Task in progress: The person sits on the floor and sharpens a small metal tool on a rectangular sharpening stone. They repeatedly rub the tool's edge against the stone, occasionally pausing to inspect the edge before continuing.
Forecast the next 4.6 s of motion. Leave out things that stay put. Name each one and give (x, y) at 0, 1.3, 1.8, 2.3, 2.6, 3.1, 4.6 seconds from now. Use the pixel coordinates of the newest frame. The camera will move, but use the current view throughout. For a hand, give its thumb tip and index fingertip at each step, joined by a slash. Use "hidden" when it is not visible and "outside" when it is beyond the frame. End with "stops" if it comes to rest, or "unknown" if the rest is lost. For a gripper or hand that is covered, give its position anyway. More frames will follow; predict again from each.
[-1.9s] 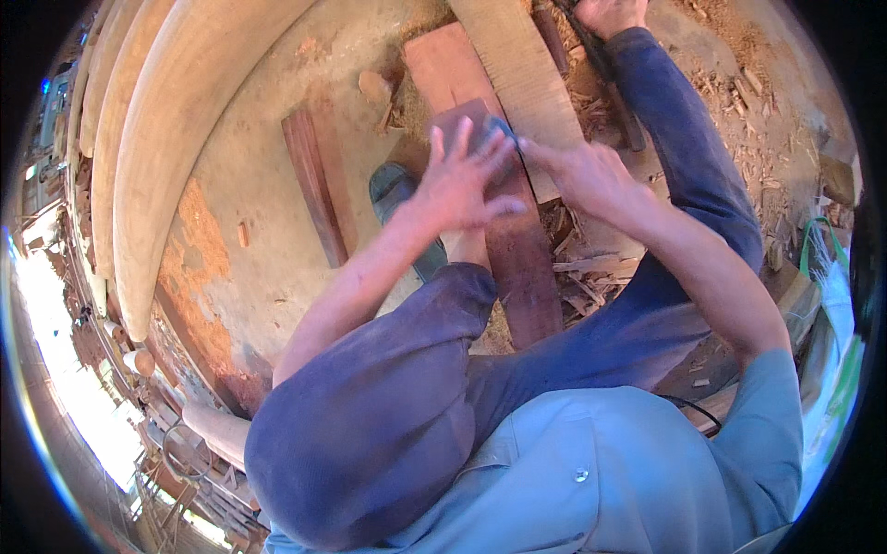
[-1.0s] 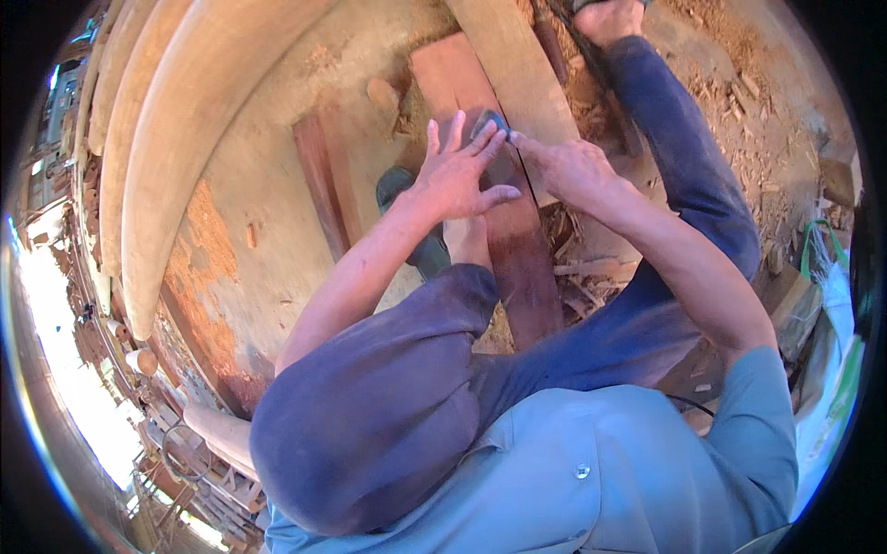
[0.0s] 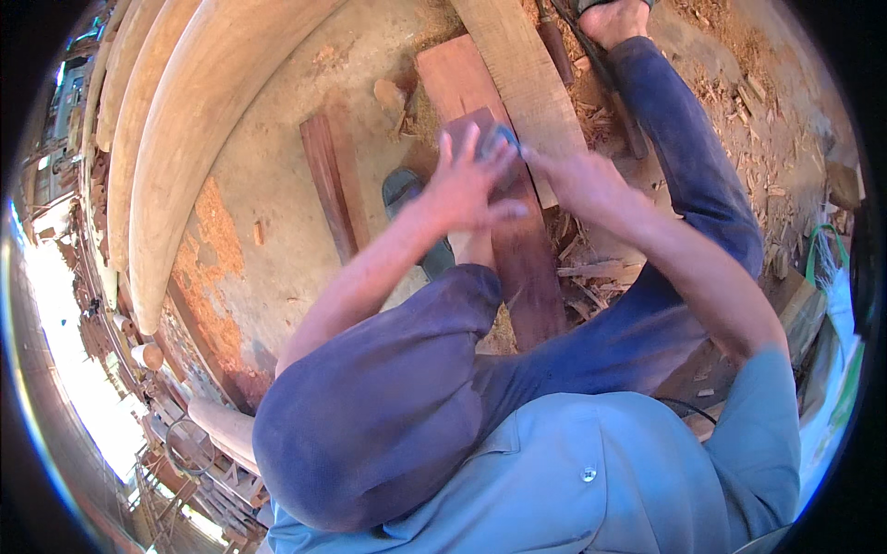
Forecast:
small metal chisel: (507, 138) (504, 139) (517, 168) (526, 180) (505, 137) (519, 167) (507, 138)
left hand: (521, 223)/(511, 153) (522, 218)/(511, 151) (533, 245)/(526, 175) (534, 252)/(528, 185) (521, 216)/(510, 150) (528, 239)/(522, 170) (525, 214)/(513, 146)
right hand: (560, 182)/(526, 153) (557, 176)/(525, 149) (572, 201)/(538, 172) (575, 212)/(543, 183) (559, 181)/(525, 151) (575, 207)/(541, 178) (568, 184)/(534, 153)

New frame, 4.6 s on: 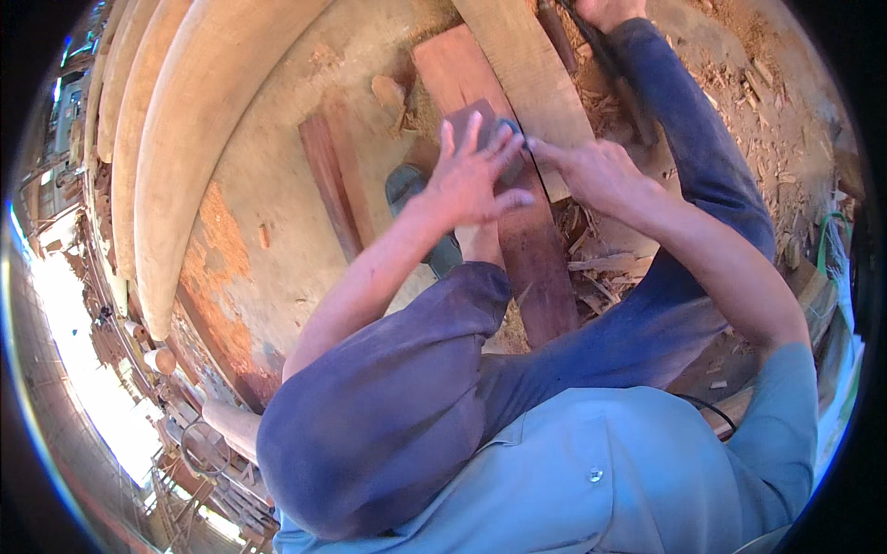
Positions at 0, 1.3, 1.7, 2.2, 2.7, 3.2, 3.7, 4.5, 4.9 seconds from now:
small metal chisel: (511, 130) (505, 118) (523, 143) (506, 115) (503, 110) (513, 129) (526, 165) (515, 137) (511, 126)
right hand: (576, 176)/(540, 145) (568, 155)/(528, 126) (578, 183)/(541, 154) (564, 153)/(529, 127) (563, 145)/(527, 123) (576, 163)/(538, 138) (577, 187)/(542, 164) (571, 173)/(538, 148) (568, 160)/(532, 137)

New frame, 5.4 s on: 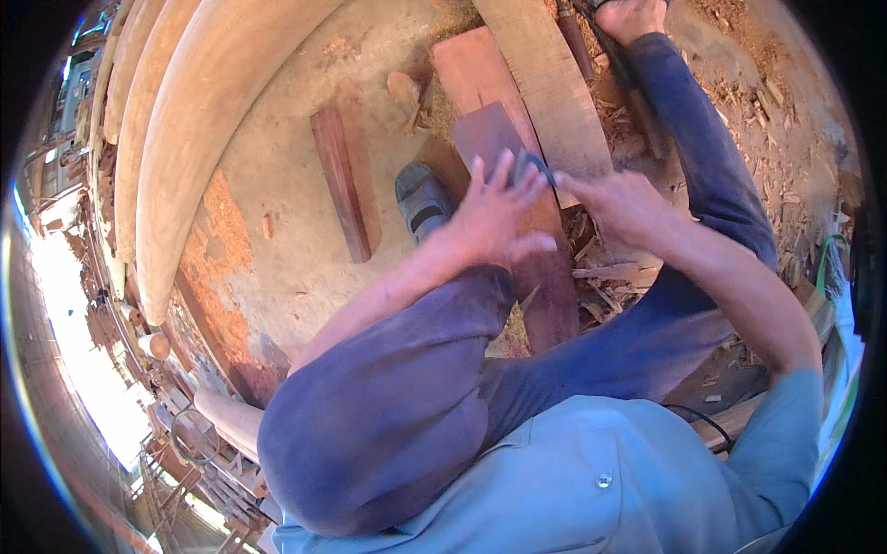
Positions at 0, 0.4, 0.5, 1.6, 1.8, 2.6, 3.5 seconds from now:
small metal chisel: (538, 166) (533, 152) (546, 182) (522, 117) (546, 170) (546, 180) (544, 187)
right hand: (590, 195)/(555, 170) (589, 186)/(553, 158) (597, 208)/(563, 180) (579, 156)/(542, 131) (596, 202)/(560, 175) (595, 200)/(561, 177) (601, 225)/(568, 196)

